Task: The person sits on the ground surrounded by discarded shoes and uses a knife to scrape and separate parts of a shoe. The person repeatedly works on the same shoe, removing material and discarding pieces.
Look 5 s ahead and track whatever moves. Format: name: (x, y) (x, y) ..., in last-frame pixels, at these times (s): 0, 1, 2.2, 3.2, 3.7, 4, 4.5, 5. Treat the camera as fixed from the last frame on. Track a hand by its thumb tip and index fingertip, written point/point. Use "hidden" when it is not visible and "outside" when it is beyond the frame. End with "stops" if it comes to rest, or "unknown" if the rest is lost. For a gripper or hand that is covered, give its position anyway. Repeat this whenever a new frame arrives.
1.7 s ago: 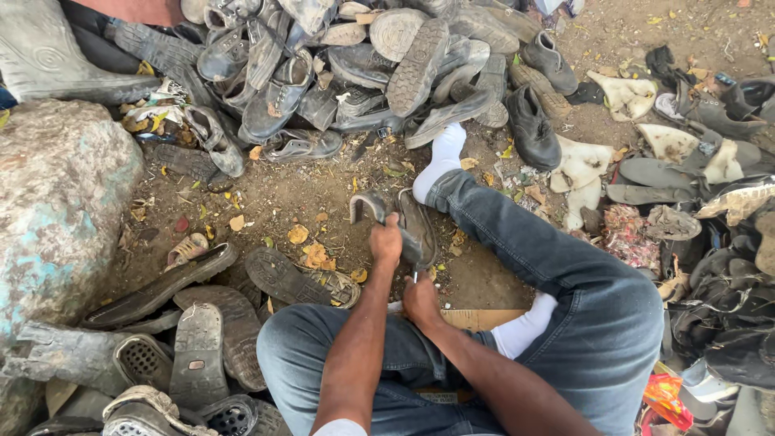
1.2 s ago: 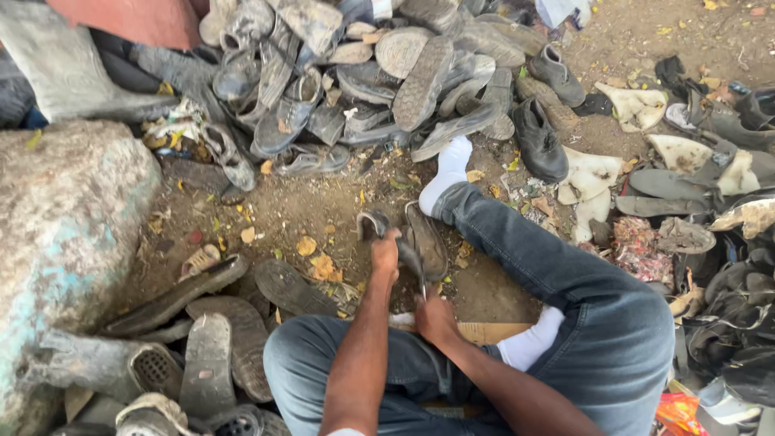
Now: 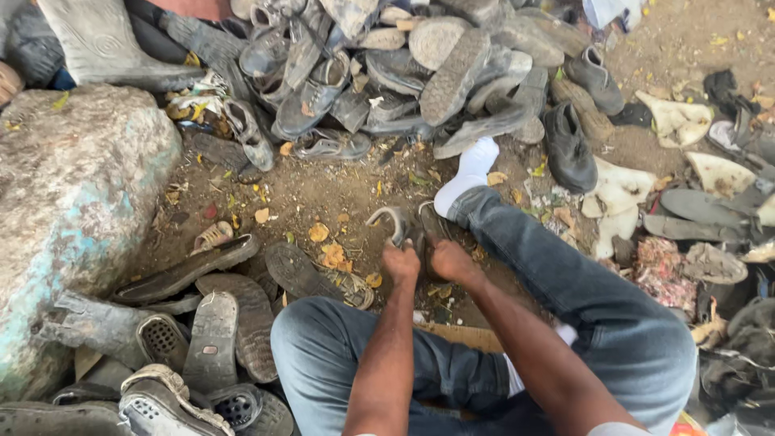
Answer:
metal knife: hidden hidden hidden (446, 263) (462, 240) (457, 242) (629, 187) (651, 177)
dark curled shoe upper: (397, 226) (378, 268) (362, 260) (379, 214) hidden hidden hidden hidden
brown shoe sole: (436, 233) (434, 258) (430, 233) (430, 233) (423, 226) (427, 227) hidden hidden
black leather shoe: (568, 148) (568, 148) (568, 148) (568, 148) (568, 148) (568, 148) (568, 148) (584, 143)
left hand: (410, 230)/(389, 229) (392, 261)/(379, 265) (364, 246)/(358, 241) (405, 221)/(391, 226) (433, 221)/(418, 227) (426, 229)/(419, 238) (236, 284)/(227, 265) (393, 230)/(388, 218)
right hand: (429, 260)/(429, 256) (451, 321)/(453, 316) (470, 312)/(449, 281) (452, 283)/(455, 275) (463, 260)/(477, 265) (461, 261)/(468, 248) (589, 173)/(586, 181) (594, 169)/(609, 174)

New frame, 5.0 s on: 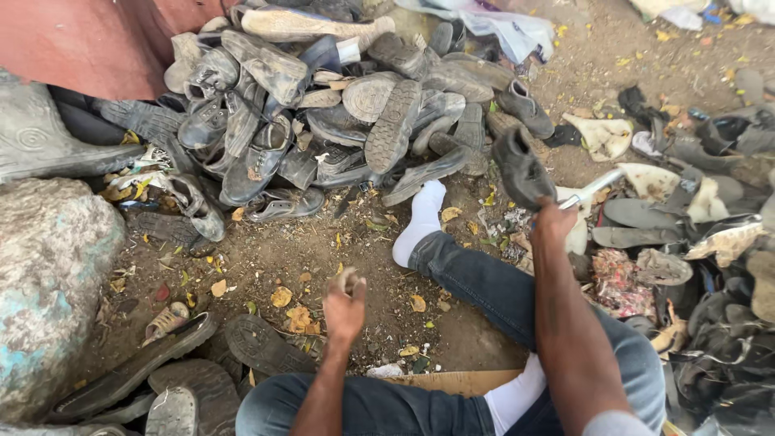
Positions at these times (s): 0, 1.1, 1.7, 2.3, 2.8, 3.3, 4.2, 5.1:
metal knife: (589, 191) (405, 263) (383, 295) (372, 289) (383, 304) (385, 306) hidden (438, 326)
black leather shoe: (523, 168) (392, 279) (387, 277) (384, 280) (385, 280) (385, 278) (384, 271) (410, 282)
left hand: (358, 279)/(352, 267) (381, 301)/(383, 308) (373, 303)/(377, 300) (374, 308)/(375, 303) (377, 302)/(373, 298) (378, 296)/(372, 289) (387, 291)/(380, 284) (427, 284)/(426, 279)
right hand: (538, 191)/(552, 194) (414, 286)/(423, 279) (401, 315)/(400, 299) (399, 315)/(397, 300) (404, 334)/(400, 310) (404, 327)/(400, 309) (390, 315)/(393, 317) (439, 350)/(446, 343)

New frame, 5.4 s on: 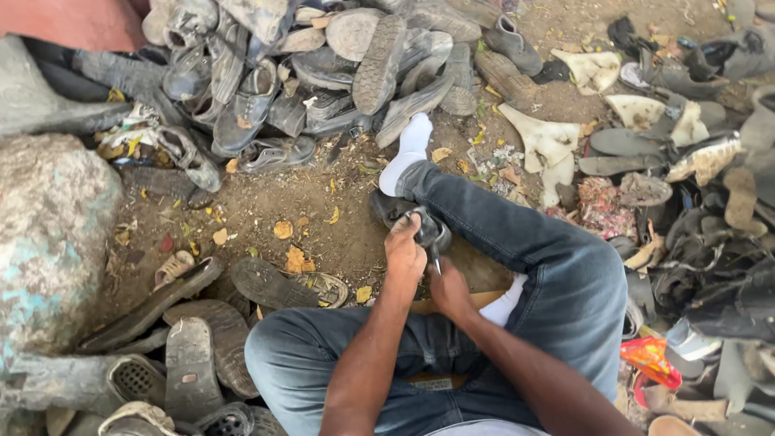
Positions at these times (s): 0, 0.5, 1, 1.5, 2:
metal knife: (437, 264) (429, 262) (420, 260) (433, 265) (425, 240)
black leather shoe: (411, 220) (408, 220) (405, 221) (404, 225) (376, 239)
left hand: (416, 209)/(418, 205) (409, 208)/(413, 204) (428, 213)/(429, 200) (412, 244)/(410, 243) (415, 223)/(404, 218)
right hand: (434, 271)/(437, 271) (417, 267)/(413, 268) (416, 245)/(409, 240) (424, 272)/(426, 275) (424, 251)/(428, 245)

